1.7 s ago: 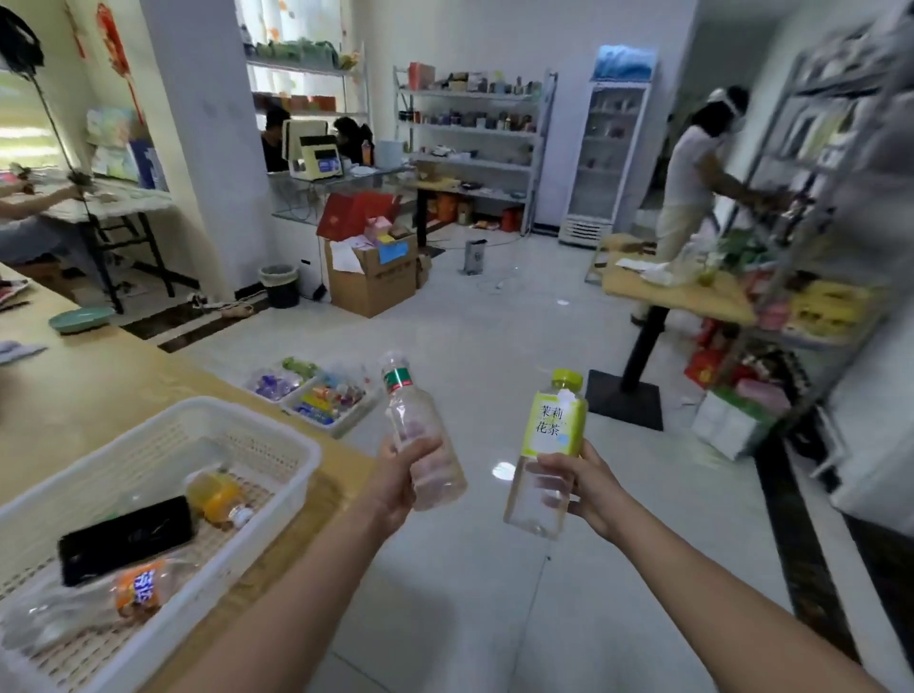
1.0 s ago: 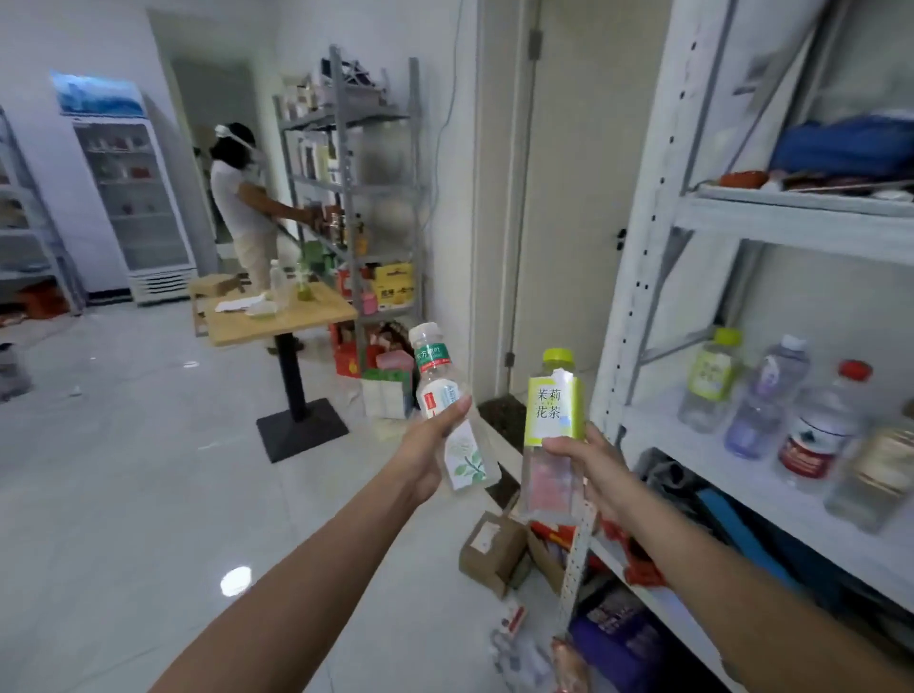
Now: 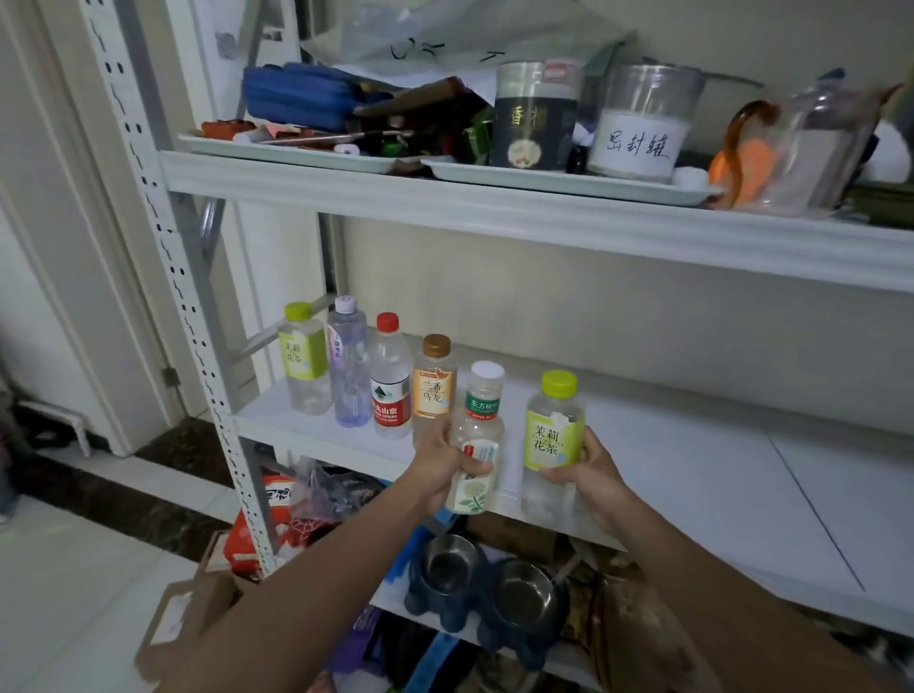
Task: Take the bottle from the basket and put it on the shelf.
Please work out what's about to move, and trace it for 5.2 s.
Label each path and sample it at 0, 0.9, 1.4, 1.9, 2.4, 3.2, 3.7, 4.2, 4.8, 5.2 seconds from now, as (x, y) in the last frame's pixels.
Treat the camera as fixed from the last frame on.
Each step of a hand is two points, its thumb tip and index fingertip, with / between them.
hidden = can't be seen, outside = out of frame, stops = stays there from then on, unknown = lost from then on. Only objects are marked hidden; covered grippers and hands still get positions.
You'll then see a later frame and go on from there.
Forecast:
white-capped tea bottle with green neck band: (476, 440) (510, 417) (494, 407) (484, 411) stops
jasmine tea bottle with lime cap: (553, 443) (555, 424) stops
left hand: (487, 475)/(472, 426) (522, 466)/(488, 424) (501, 451)/(479, 420) (489, 465)/(458, 419) (344, 582)/(314, 519) unknown
right hand: (538, 479)/(551, 434) (534, 478)/(561, 456) (539, 475)/(557, 448) (540, 474)/(558, 447) (442, 617)/(455, 519) unknown

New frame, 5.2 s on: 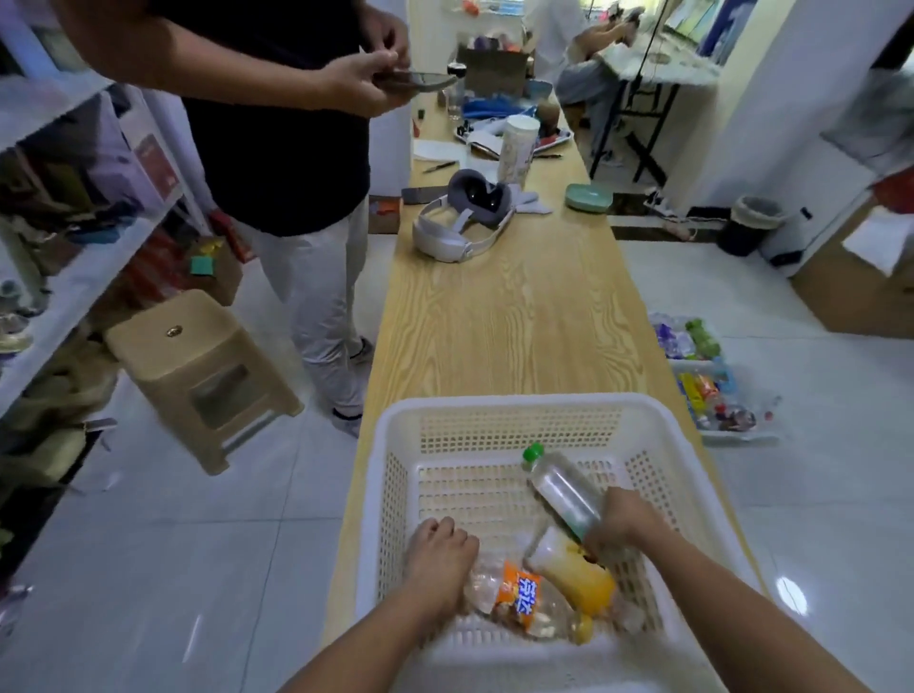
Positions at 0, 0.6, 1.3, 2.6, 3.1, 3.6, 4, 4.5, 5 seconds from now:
Fanta bottle with orange label: (511, 594) (519, 498) hidden hidden hidden hidden hidden hidden hidden
green-capped water bottle: (568, 494) (696, 579) hidden hidden hidden hidden hidden hidden hidden
left hand: (461, 578)/(465, 535) (533, 533)/(531, 523) unknown
right hand: (582, 546)/(603, 516) (658, 638)/(648, 564) unknown

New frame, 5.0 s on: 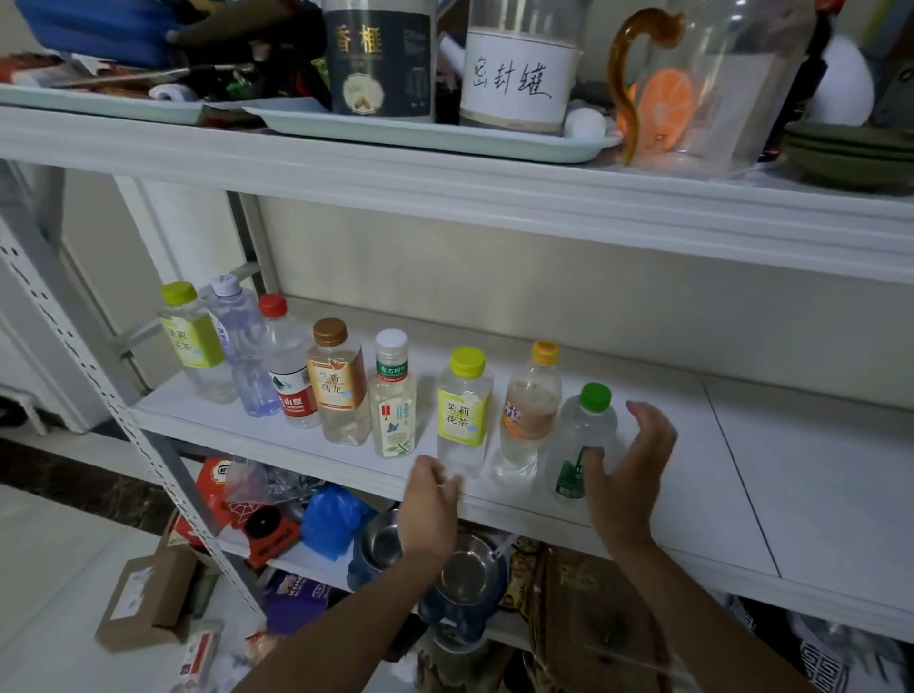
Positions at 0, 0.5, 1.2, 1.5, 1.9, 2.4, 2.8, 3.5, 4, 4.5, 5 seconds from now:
left hand: (456, 472)/(443, 473) (387, 453)/(376, 432) (282, 514)/(251, 454) outside unknown
right hand: (597, 443)/(632, 403) (386, 346)/(369, 325) (305, 379)/(323, 323) (48, 659)/outside unknown

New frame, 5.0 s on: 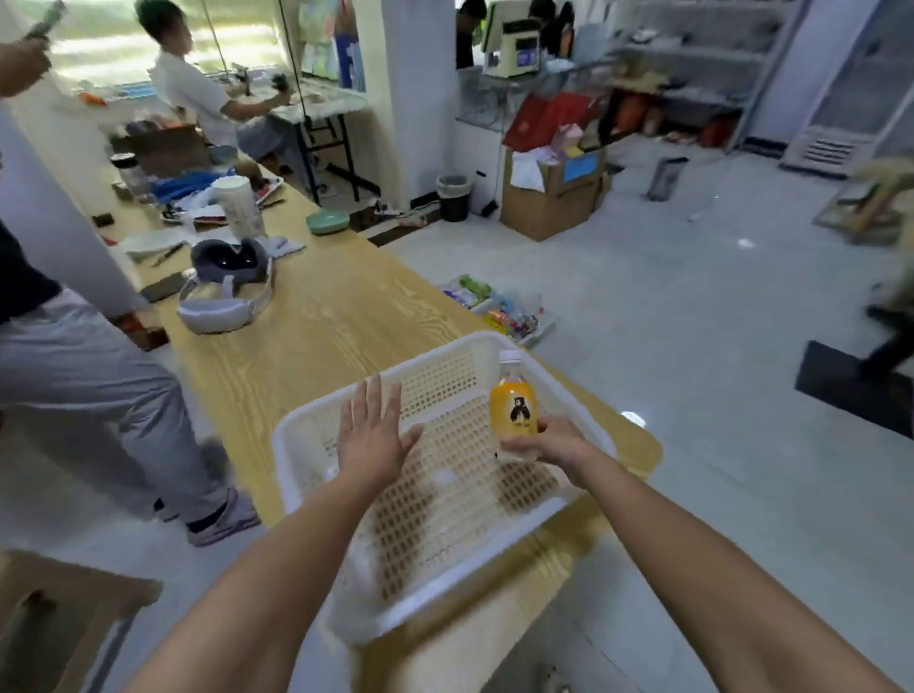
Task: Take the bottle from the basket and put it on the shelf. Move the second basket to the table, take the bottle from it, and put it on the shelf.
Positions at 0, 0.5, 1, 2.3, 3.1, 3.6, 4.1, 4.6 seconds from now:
small yellow-orange bottle with white cap: (513, 407) outside hidden hidden hidden hidden hidden hidden
left hand: (418, 418)/(392, 377) (898, 534)/(890, 443) unknown
right hand: (500, 444)/(510, 431) outside unknown

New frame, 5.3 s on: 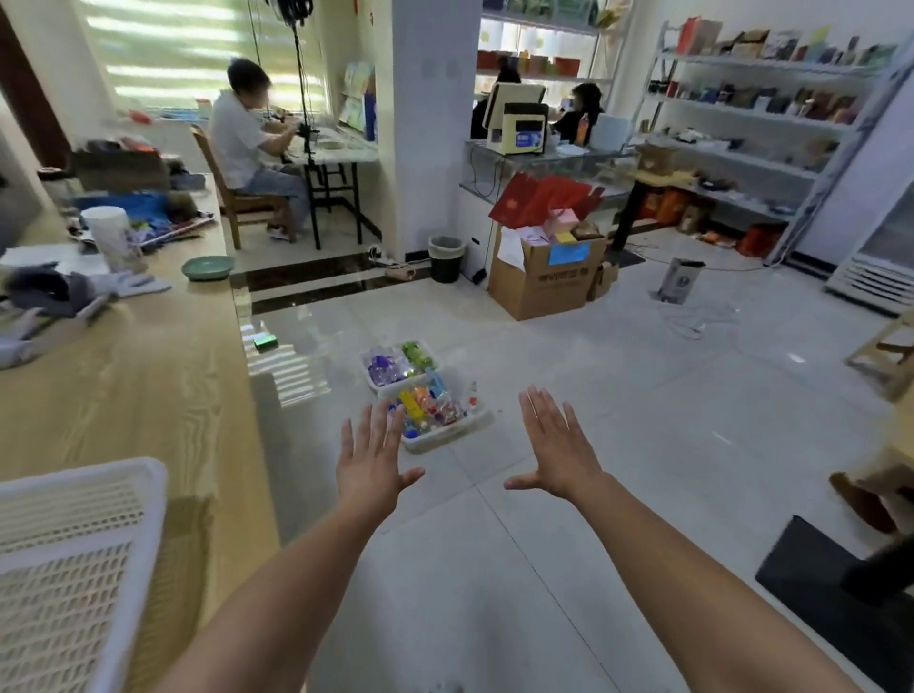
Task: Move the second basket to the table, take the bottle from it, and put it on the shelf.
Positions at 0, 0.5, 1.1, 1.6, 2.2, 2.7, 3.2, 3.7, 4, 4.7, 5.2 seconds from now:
white basket full of bottles: (434, 410) (434, 410) (434, 410) (434, 410) (434, 410) (434, 410) (439, 418) (438, 416) (438, 416) (451, 430) (469, 332)
left hand: (423, 460)/(395, 400) (426, 351)/(402, 311) (439, 316)/(417, 289) (431, 388)/(409, 376) (415, 434)/(387, 427) (415, 437)/(394, 439) (404, 446)/(400, 449) (398, 416)/(385, 428) (397, 419)/(389, 431) (399, 437)/(399, 442) (404, 332)/(401, 338)
right hand: (499, 477)/(528, 387) (496, 354)/(510, 295) (507, 307)/(513, 271) (478, 390)/(487, 363) (471, 414)/(484, 398) (476, 414)/(486, 401) (489, 412)/(486, 410) (467, 387)/(474, 385) (465, 392)/(477, 398) (491, 410)/(493, 409) (526, 316)/(530, 313)

